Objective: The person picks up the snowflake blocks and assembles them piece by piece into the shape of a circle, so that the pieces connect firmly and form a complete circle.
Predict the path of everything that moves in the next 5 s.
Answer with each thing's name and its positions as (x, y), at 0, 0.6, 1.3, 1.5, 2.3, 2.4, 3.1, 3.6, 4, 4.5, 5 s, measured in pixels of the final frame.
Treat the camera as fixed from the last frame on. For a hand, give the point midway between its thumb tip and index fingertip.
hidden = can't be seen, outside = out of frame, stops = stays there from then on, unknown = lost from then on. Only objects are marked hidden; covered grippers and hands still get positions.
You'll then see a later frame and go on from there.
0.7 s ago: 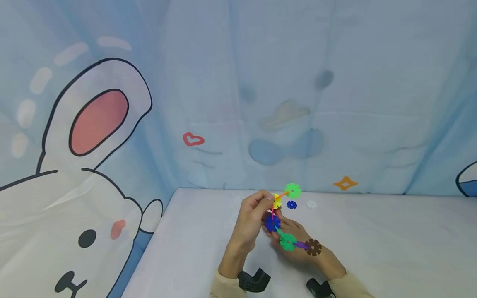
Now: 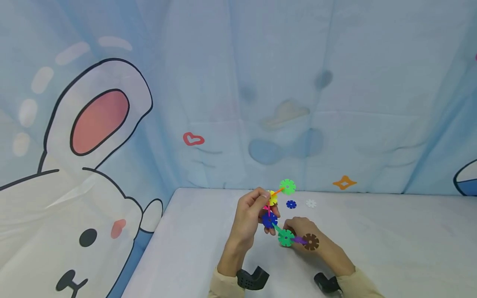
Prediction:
multicolored snowflake block chain: (270, 220) (269, 218) (270, 217) (272, 220) (278, 231) (279, 232) (281, 243) (279, 245) (276, 241) (275, 243) (275, 245)
light blue snowflake block: hidden hidden (298, 227) (300, 223) (308, 193) (307, 195) (300, 204) (300, 208) (298, 204) (291, 202) (294, 207)
left hand: (284, 199) (284, 197) (281, 196) (283, 198) (293, 196) (294, 195) (299, 203) (300, 204) (295, 201) (288, 202) (291, 205)
right hand: (297, 235) (305, 233) (306, 227) (305, 224) (322, 196) (321, 198) (311, 204) (313, 208) (310, 204) (306, 233) (311, 235)

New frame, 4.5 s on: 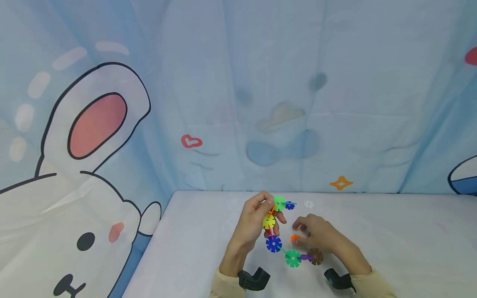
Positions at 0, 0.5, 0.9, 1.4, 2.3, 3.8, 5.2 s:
multicolored snowflake block chain: (274, 243) (274, 246) (273, 241) (275, 241) (277, 245) (257, 241) (271, 244)
light blue snowflake block: (289, 203) (292, 208) (285, 201) (286, 199) (291, 204) (253, 198) (266, 200)
orange snowflake block: (296, 239) (302, 242) (301, 206) (305, 198) (305, 203) (261, 194) (274, 196)
pink snowflake block: (267, 206) (267, 206) (267, 206) (267, 206) (267, 206) (267, 206) (287, 228)
left hand: (286, 203) (289, 206) (286, 200) (285, 198) (290, 203) (265, 193) (279, 194)
right hand: (304, 233) (310, 235) (313, 204) (317, 197) (317, 205) (300, 208) (299, 223)

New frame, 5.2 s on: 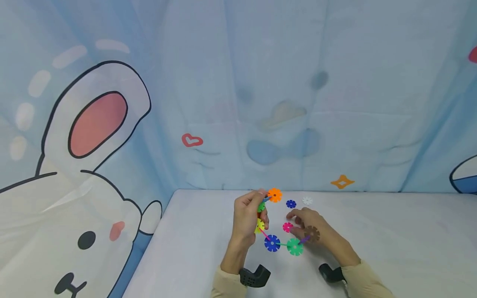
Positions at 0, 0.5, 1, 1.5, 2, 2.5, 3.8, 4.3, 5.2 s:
multicolored snowflake block chain: (272, 243) (273, 247) (280, 245) (284, 247) stops
orange snowflake block: (275, 195) (275, 197) (278, 195) (280, 196) (287, 199) (286, 200) (275, 198) (276, 199) (273, 197)
pink snowflake block: (288, 227) (293, 224) (297, 193) (293, 197) (296, 200) (295, 202) (286, 199) (286, 198) (283, 195)
white snowflake block: (307, 200) (307, 200) hidden hidden hidden hidden hidden (321, 216) (300, 196)
left hand: (280, 193) (282, 195) (285, 193) (287, 193) (293, 196) (295, 197) (283, 197) stops
right hand: (299, 223) (304, 223) (312, 196) (307, 201) (308, 202) (307, 205) (315, 207) (328, 216) (314, 192)

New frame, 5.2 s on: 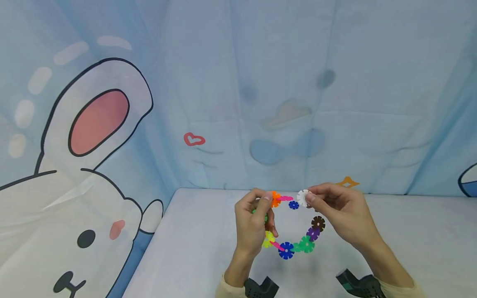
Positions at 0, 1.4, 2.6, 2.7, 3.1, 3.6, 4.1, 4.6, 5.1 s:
multicolored snowflake block chain: (286, 250) (285, 253) (290, 250) (290, 250) (297, 254) (299, 259) (298, 253) (298, 247) (302, 249)
orange snowflake block: (275, 199) (277, 206) (265, 204) (263, 205) (272, 212) (276, 215) (264, 208) (258, 206) (259, 207)
pink snowflake block: (285, 199) (292, 208) (281, 201) (279, 200) (276, 203) (284, 206) (281, 204) (276, 200) (277, 200)
white snowflake block: (303, 198) (304, 209) (289, 198) (287, 197) (284, 197) (290, 201) (286, 198) (280, 195) (281, 194)
dark blue snowflake block: (294, 204) (294, 204) (294, 204) (294, 204) (292, 204) (299, 211) (310, 220) (323, 188) (301, 195)
left hand: (285, 198) (292, 209) (292, 196) (290, 195) (289, 196) (297, 201) (294, 199) (288, 196) (288, 196)
right hand: (318, 195) (317, 208) (318, 185) (317, 187) (303, 211) (308, 212) (317, 220) (331, 190) (317, 198)

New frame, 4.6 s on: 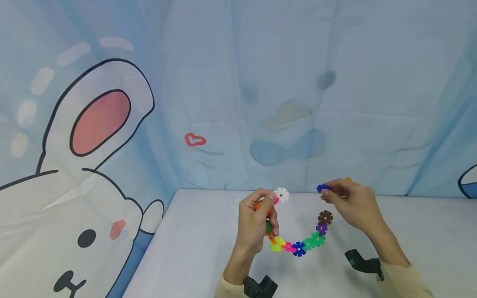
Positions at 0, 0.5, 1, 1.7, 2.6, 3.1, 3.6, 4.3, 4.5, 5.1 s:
multicolored snowflake block chain: (299, 248) (302, 250) (306, 255) (308, 257) (307, 240) (311, 240) (313, 241) (316, 238) (317, 238) (314, 230)
orange snowflake block: (259, 207) (259, 207) (262, 210) (265, 211) (258, 208) (258, 212) (259, 215) (264, 214) (264, 213) (275, 196)
pink snowflake block: (277, 200) (277, 201) (281, 204) (283, 206) (265, 197) (274, 204) (278, 208) (281, 207) (281, 207) (284, 191)
white snowflake block: (281, 195) (282, 195) (286, 198) (288, 200) (268, 190) (280, 196) (283, 201) (286, 200) (285, 198) (292, 184)
dark blue snowflake block: (323, 189) (302, 196) (298, 200) (298, 202) (282, 189) (295, 197) (299, 203) (300, 201) (300, 199) (304, 187)
left hand: (289, 197) (288, 196) (293, 198) (296, 200) (278, 195) (286, 199) (290, 203) (294, 203) (295, 201) (285, 186)
right hand: (332, 191) (318, 199) (313, 203) (313, 202) (342, 200) (330, 199) (331, 203) (327, 199) (326, 198) (328, 188)

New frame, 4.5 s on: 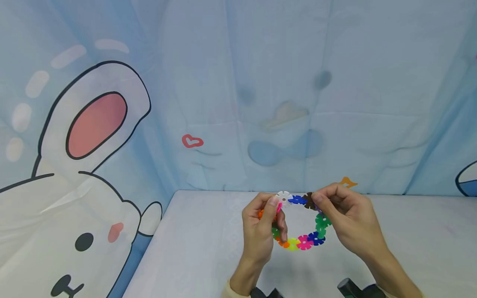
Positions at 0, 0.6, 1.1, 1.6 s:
multicolored snowflake block chain: (315, 238) (312, 230) (310, 225) (294, 245)
light blue snowflake block: hidden (273, 207) (280, 199) (285, 211)
orange snowflake block: (262, 214) (273, 197) (283, 190) (292, 206)
pink snowflake block: (279, 207) (282, 191) (292, 186) (302, 209)
white snowflake block: (283, 199) (290, 184) (300, 184) (309, 210)
dark blue snowflake block: (297, 199) (302, 187) (309, 188) (314, 219)
left hand: (293, 201) (283, 186) (291, 207) (290, 215)
right hand: (323, 198) (326, 188) (329, 190) (334, 226)

